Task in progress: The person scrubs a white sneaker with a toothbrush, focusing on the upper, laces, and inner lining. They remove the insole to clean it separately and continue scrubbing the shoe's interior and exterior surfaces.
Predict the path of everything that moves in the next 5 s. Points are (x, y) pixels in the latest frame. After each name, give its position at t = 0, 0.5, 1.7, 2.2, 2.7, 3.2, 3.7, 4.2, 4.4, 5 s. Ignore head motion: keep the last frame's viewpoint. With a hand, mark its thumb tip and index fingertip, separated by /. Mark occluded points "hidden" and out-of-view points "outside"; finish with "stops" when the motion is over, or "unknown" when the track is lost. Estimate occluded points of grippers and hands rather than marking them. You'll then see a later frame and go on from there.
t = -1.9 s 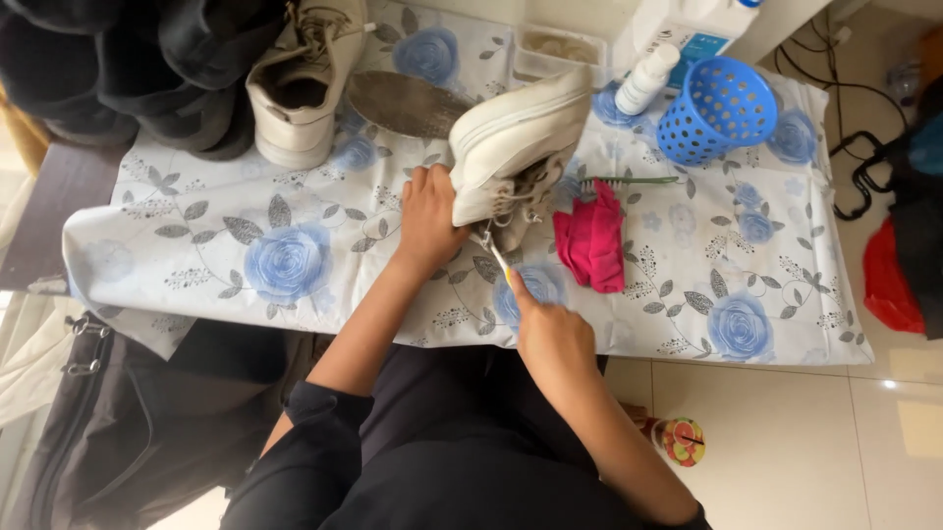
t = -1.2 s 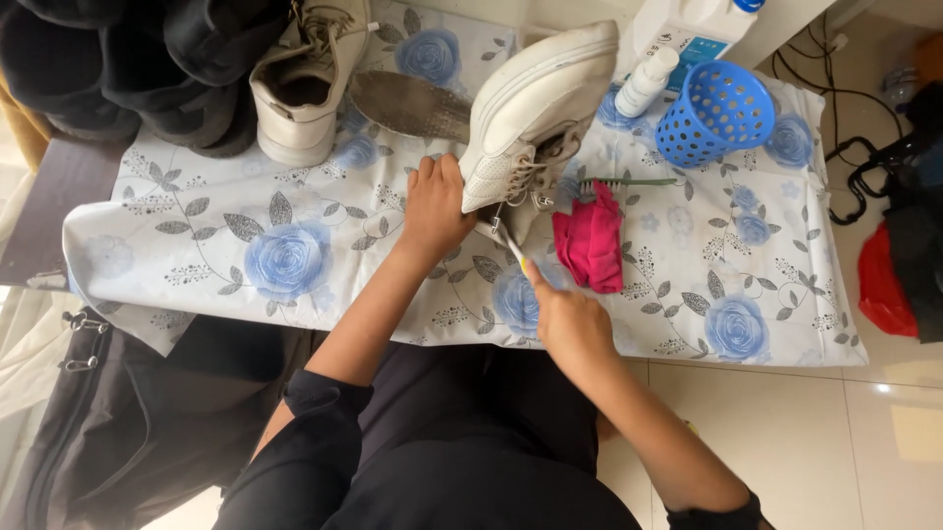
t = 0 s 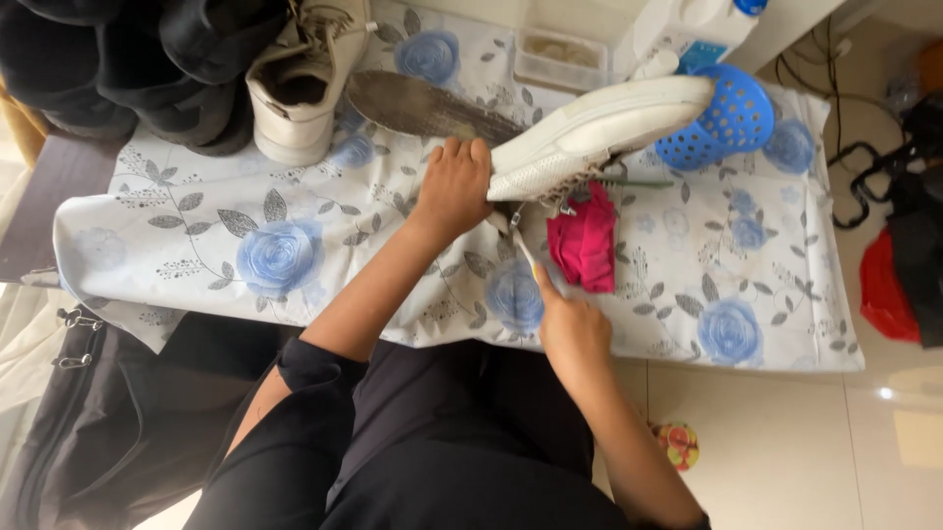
white sneaker: (582, 144) (536, 134) (465, 151) (464, 148) (469, 151) (465, 132) (447, 135) (433, 154) (433, 157) (443, 148)
yellow and white toothbrush: (533, 264) (579, 272) (473, 178) (474, 195) (485, 200) (500, 197) (527, 267) (498, 208) (495, 215) (508, 198)
left hand: (481, 202)/(478, 167) (493, 216)/(470, 199) (416, 171)/(434, 182) (432, 191)/(414, 151) (433, 171)/(430, 160) (508, 235)/(469, 191) (479, 261)/(490, 260) (494, 256)/(470, 242) (491, 253)/(473, 232) (496, 246)/(496, 235)
right hand: (555, 318)/(537, 269) (597, 322)/(589, 278) (491, 200)/(476, 181) (488, 218)/(477, 215) (503, 222)/(494, 229) (521, 212)/(512, 219) (564, 297)/(545, 271) (522, 225)/(519, 226) (518, 242)/(512, 227) (542, 223)/(524, 205)

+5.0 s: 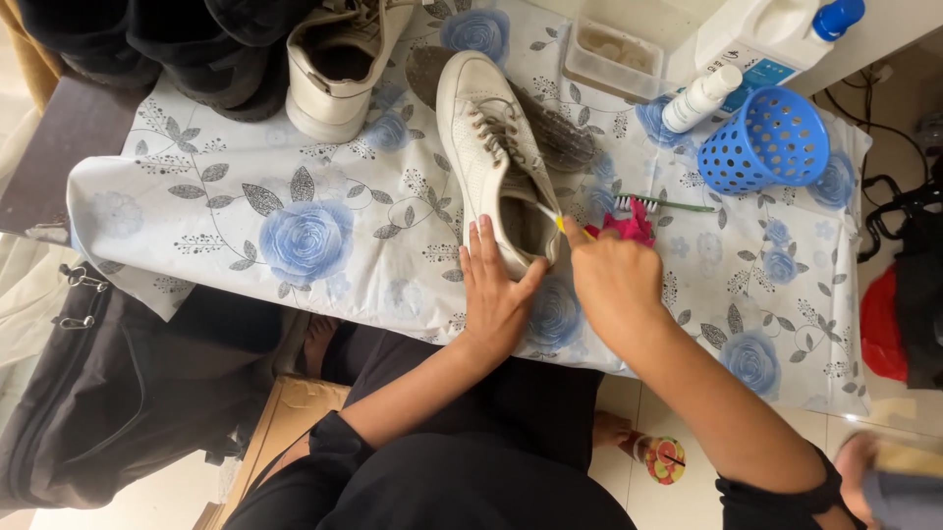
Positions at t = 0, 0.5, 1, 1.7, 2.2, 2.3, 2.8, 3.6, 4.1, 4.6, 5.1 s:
white sneaker: (497, 159) (525, 153) (533, 157) (532, 157) (531, 160) (529, 157) (534, 157) (525, 151) (538, 187) (539, 187) (531, 193)
yellow and white toothbrush: (557, 219) (580, 271) (570, 234) (565, 239) (568, 267) (568, 245) (557, 218) (665, 66) (647, 61) (666, 132) (635, 241)
left hand: (536, 267)/(541, 259) (537, 263)/(558, 259) (536, 263)/(554, 260) (531, 263)/(553, 259) (528, 263)/(549, 258) (526, 264)/(548, 257) (525, 266)/(535, 246) (498, 261)/(468, 190) (482, 253)/(447, 180) (495, 254)/(466, 164) (497, 233)/(437, 188)
right hand: (591, 252)/(572, 229) (622, 309)/(593, 281) (597, 272)/(582, 241) (594, 285)/(579, 249) (611, 319)/(581, 277) (601, 295)/(581, 254) (588, 262)/(564, 238) (668, 102)/(668, 71) (661, 83)/(657, 74) (675, 163)/(675, 144) (643, 270)/(642, 248)

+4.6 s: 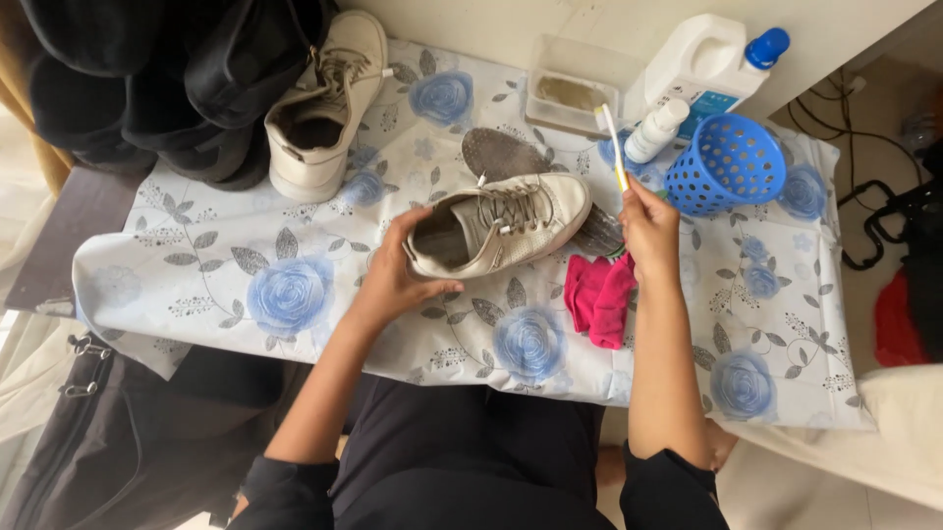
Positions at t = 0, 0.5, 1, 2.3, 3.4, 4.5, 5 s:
yellow and white toothbrush: (619, 165) (602, 268) (459, 285) (450, 249) (457, 290) (566, 278) (567, 269)
left hand: (463, 289)/(427, 210) (463, 270)/(403, 234) (427, 268)/(420, 224) (408, 264)/(416, 205) (402, 258)/(408, 203) (487, 289)/(490, 277) (492, 293)/(490, 284)
right hand: (631, 193)/(629, 175) (612, 295)/(611, 274) (481, 307)/(460, 287) (481, 252)/(467, 262) (472, 294)/(498, 307) (579, 314)/(576, 284) (581, 311)/(580, 276)

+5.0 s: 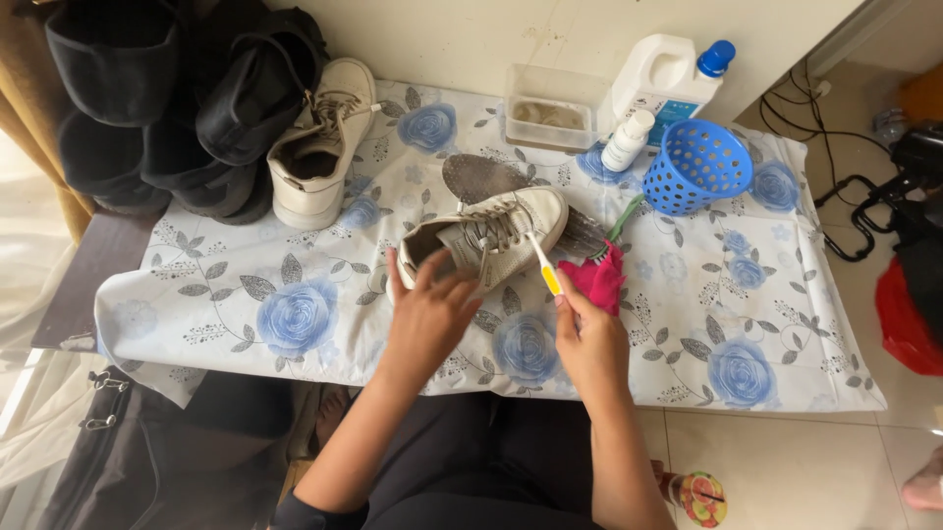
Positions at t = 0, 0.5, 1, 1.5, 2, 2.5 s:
yellow and white toothbrush: (545, 266) (464, 258) (491, 267) (453, 256) (507, 265) (595, 200)
left hand: (479, 297)/(476, 289) (454, 305)/(408, 234) (422, 252)/(433, 215) (411, 234)/(429, 223) (431, 238)/(418, 210) (448, 262)/(428, 269)
right hand: (562, 304)/(558, 272) (474, 293)/(470, 265) (513, 298)/(498, 276) (489, 296)/(472, 266) (526, 302)/(514, 272) (614, 227)/(611, 209)

